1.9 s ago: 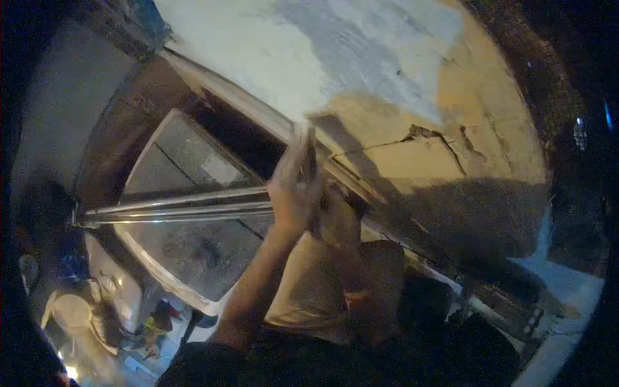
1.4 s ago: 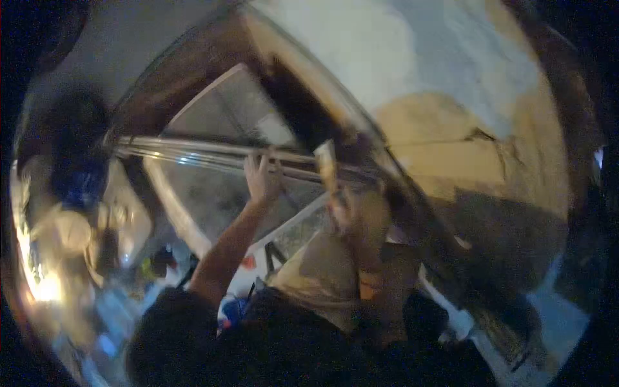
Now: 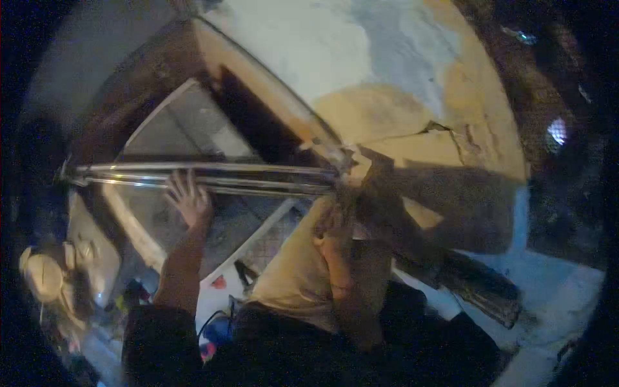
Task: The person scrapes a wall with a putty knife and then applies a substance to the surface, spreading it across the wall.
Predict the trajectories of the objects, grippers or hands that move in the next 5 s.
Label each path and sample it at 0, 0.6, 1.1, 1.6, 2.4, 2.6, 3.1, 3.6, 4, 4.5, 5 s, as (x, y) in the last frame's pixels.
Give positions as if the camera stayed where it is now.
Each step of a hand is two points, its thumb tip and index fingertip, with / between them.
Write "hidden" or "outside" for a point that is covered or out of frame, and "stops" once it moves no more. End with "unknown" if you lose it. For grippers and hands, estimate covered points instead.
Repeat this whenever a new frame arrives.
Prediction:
wide putty knife with yellow handle: (354, 176) (371, 156) (370, 151) (358, 132) (365, 128) (367, 132) (371, 125) (372, 116) (373, 126) (368, 120) (370, 112)
right hand: (317, 228)/(333, 206) (358, 178)/(340, 176) (350, 174)/(341, 170) (363, 147)/(338, 161) (373, 146)/(339, 173) (376, 149)/(341, 176) (379, 145)/(345, 169) (380, 141)/(344, 162) (381, 141)/(344, 160) (377, 141)/(341, 163) (378, 133)/(340, 154)

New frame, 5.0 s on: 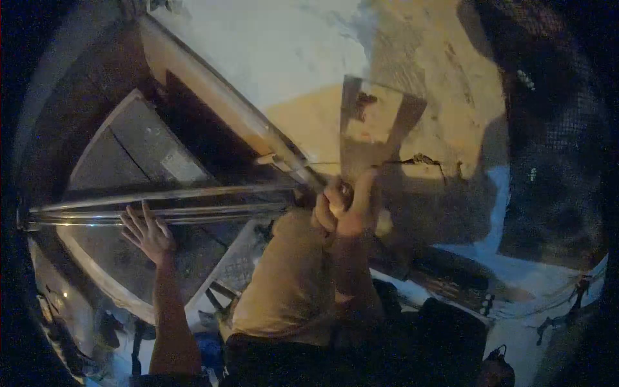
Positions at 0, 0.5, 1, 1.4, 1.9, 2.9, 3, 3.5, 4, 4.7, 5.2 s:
wide putty knife with yellow handle: (366, 145) (369, 161) (367, 153) (380, 163) (363, 132) (367, 136) (375, 143) (371, 132) (371, 136) (366, 142) (365, 140)
right hand: (375, 169)/(331, 192) (374, 180)/(341, 206) (368, 172)/(342, 183) (370, 170)/(348, 191) (341, 146)/(348, 127) (349, 141)/(401, 120) (355, 148)/(404, 131) (350, 134)/(399, 110) (361, 135)/(404, 108) (351, 138)/(395, 115) (347, 137)/(393, 119)

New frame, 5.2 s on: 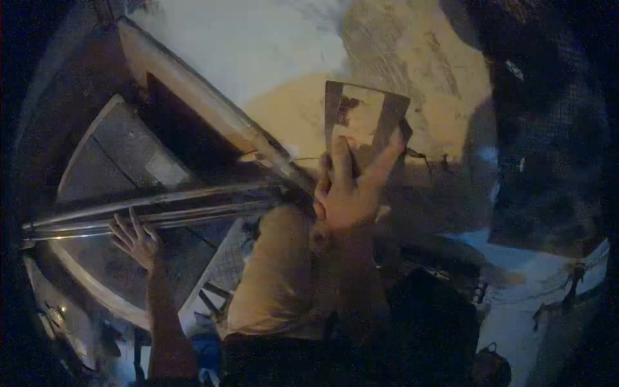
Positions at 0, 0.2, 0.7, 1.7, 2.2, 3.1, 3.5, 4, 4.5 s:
wide putty knife with yellow handle: (353, 141) (353, 138) (347, 138) (357, 131) (343, 138) (330, 133) (336, 124) (335, 132) (341, 133)
right hand: (335, 140)/(380, 119) (344, 131)/(387, 113) (335, 136)/(383, 113) (341, 137)/(385, 117) (331, 131)/(341, 126) (332, 120)/(307, 134) (323, 107)/(308, 123) (326, 105)/(315, 122) (336, 109)/(321, 128)

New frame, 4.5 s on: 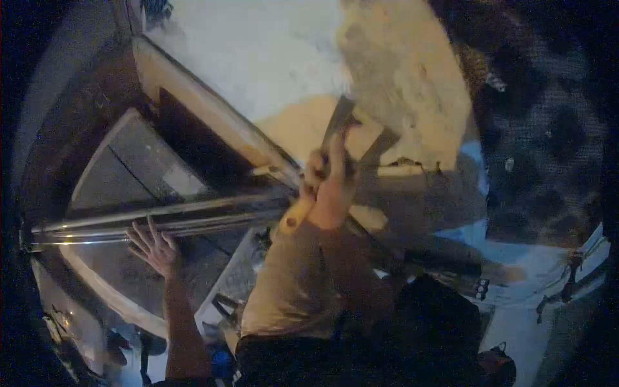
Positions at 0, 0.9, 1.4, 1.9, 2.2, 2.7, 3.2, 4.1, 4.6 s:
wide putty knife with yellow handle: (344, 153) (351, 147) (356, 148) (345, 147) (349, 156) (344, 146) (362, 149) (347, 143) (345, 148)
right hand: (340, 133)/(329, 149) (344, 126)/(335, 146) (348, 129)/(341, 142) (338, 131)/(329, 136) (339, 132)/(333, 140) (327, 126)/(324, 145) (340, 128)/(338, 138) (329, 121)/(328, 131) (333, 122)/(324, 141)

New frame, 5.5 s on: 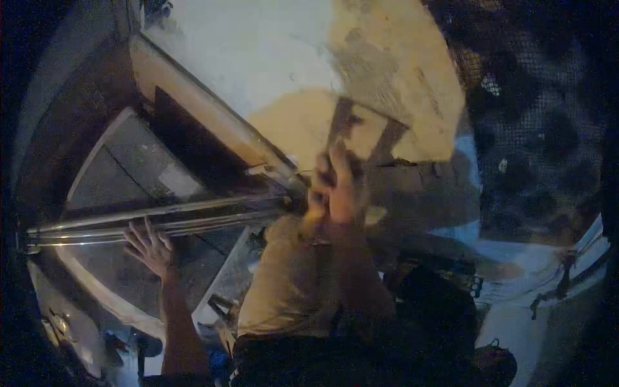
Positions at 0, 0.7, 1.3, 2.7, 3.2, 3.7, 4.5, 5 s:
wide putty knife with yellow handle: (350, 157) (332, 186) (347, 149) (349, 151) (346, 156) (350, 159) (343, 147) (335, 135)
right hand: (336, 142)/(324, 152) (351, 193)/(321, 198) (380, 160)/(330, 159) (382, 166)/(334, 195) (375, 171)/(329, 189) (372, 164)/(334, 197) (371, 151)/(323, 181) (358, 133)/(316, 168)

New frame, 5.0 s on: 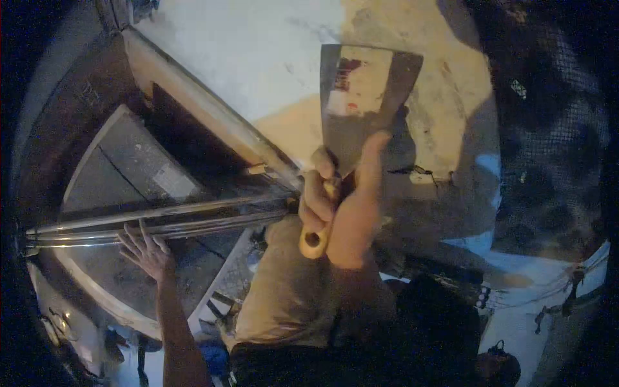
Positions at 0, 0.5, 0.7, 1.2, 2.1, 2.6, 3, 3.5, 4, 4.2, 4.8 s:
wide putty knife with yellow handle: (354, 131) (358, 140) (366, 145) (339, 122) (362, 126) (369, 129) (370, 117) (374, 125) (383, 131) (381, 135) (350, 117)
right hand: (383, 130)/(328, 173) (399, 146)/(339, 181) (403, 149)/(347, 182) (396, 112)/(317, 163) (414, 121)/(345, 162) (409, 99)/(339, 138) (422, 110)/(345, 150) (419, 124)/(348, 153) (425, 138)/(360, 172) (419, 156)/(358, 179) (388, 139)/(318, 160)

